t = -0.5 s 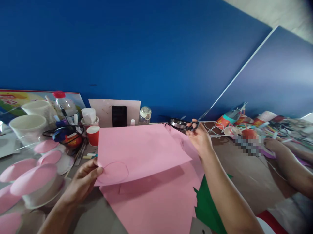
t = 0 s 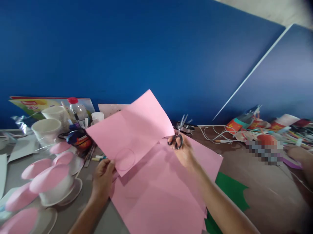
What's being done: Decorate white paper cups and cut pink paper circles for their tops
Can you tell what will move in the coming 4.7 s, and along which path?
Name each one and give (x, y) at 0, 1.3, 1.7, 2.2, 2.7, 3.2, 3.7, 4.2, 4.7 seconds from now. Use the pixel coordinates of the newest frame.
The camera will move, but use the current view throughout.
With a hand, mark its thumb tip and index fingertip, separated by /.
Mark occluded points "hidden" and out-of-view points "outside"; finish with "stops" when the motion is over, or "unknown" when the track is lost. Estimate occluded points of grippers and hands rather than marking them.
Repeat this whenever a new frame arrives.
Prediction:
pink paper sheet with a drawn circle: (131, 132) (119, 133) (111, 127) (104, 132) (107, 134) (110, 137) stops
black-handled scissors: (178, 134) (140, 159) (140, 161) (137, 164) (135, 166) (139, 160) (135, 167) stops
left hand: (117, 160)/(114, 161) (122, 160)/(120, 174) (120, 160)/(119, 173) (111, 160)/(114, 159) (117, 161)/(119, 168) (118, 163)/(119, 165) (120, 164)/(123, 166) (124, 163)/(126, 168) (123, 163)/(126, 169)
right hand: (176, 137)/(173, 134) (133, 169)/(135, 158) (134, 170)/(136, 158) (134, 172)/(133, 162) (131, 171)/(131, 167) (137, 160)/(135, 162) (133, 165)/(131, 171) stops

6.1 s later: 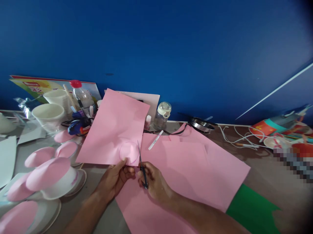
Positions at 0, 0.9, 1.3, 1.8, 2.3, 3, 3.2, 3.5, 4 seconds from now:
pink paper sheet with a drawn circle: (116, 129) (117, 129) (118, 130) (121, 130) stops
left hand: (127, 159)/(130, 165) (128, 159)/(130, 166) (130, 160)/(131, 169) (130, 161)/(130, 169) (129, 161)/(129, 170) (129, 161)/(130, 171) (129, 161)/(128, 169) (127, 160)/(128, 163) (125, 158)/(128, 156)
right hand: (140, 168)/(137, 172) (138, 169)/(137, 171) (140, 167)/(137, 171) (139, 167)/(137, 168) (138, 168)/(138, 169) (139, 167)/(137, 169) (139, 168)/(137, 168) (138, 168)/(137, 168) (135, 173)/(136, 174)

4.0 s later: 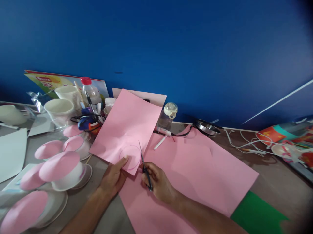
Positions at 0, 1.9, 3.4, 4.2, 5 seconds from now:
pink paper sheet with a drawn circle: (129, 130) hidden (134, 132) (130, 133) (128, 136)

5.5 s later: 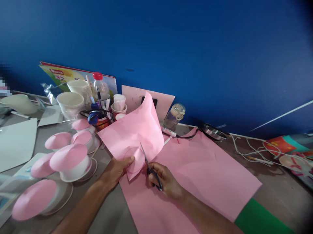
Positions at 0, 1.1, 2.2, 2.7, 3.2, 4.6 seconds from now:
pink paper sheet with a drawn circle: (135, 134) (136, 137) (138, 134) (138, 135) (141, 129) (141, 131)
black-handled scissors: (149, 168) (150, 168) (157, 168) (155, 166) (150, 164) (148, 162)
left hand: (135, 156)/(139, 156) (136, 157)/(138, 155) (133, 158)/(135, 149) (133, 159)/(137, 148) (119, 155)/(134, 141) (134, 155)/(138, 157)
right hand: (149, 174)/(145, 172) (149, 175)/(149, 173) (161, 172)/(154, 175) (158, 171)/(153, 174) (149, 167)/(148, 168) (151, 163)/(141, 165)

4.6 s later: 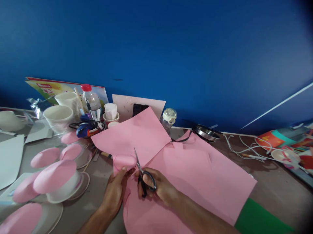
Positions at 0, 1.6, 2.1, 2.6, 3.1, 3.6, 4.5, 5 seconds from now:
pink paper sheet with a drawn circle: (134, 140) (133, 143) (134, 143) (130, 146) (136, 149) (138, 151) (138, 148) (137, 148)
black-handled scissors: (142, 172) (136, 178) (137, 180) (137, 191) (135, 190) (136, 188) (135, 186) (134, 185)
left hand: (128, 166)/(133, 167) (124, 170)/(128, 173) (133, 167)/(136, 170) (125, 171)/(129, 175) (128, 169)/(142, 175) (126, 167)/(126, 192) (129, 164)/(145, 182) (129, 164)/(135, 182)
right hand: (144, 173)/(135, 176) (131, 186)/(133, 185) (130, 192)/(130, 185) (126, 212)/(136, 202) (130, 207)/(133, 204) (127, 200)/(127, 189) (128, 197)/(127, 186) (128, 197)/(126, 184)

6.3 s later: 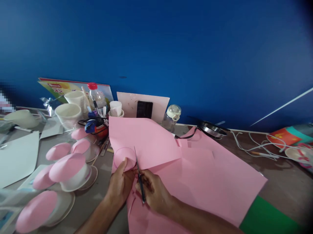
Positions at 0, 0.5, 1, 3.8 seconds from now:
left hand: (132, 158)/(137, 163) (132, 158)/(137, 166) (131, 158)/(136, 165) (134, 161)/(134, 169)

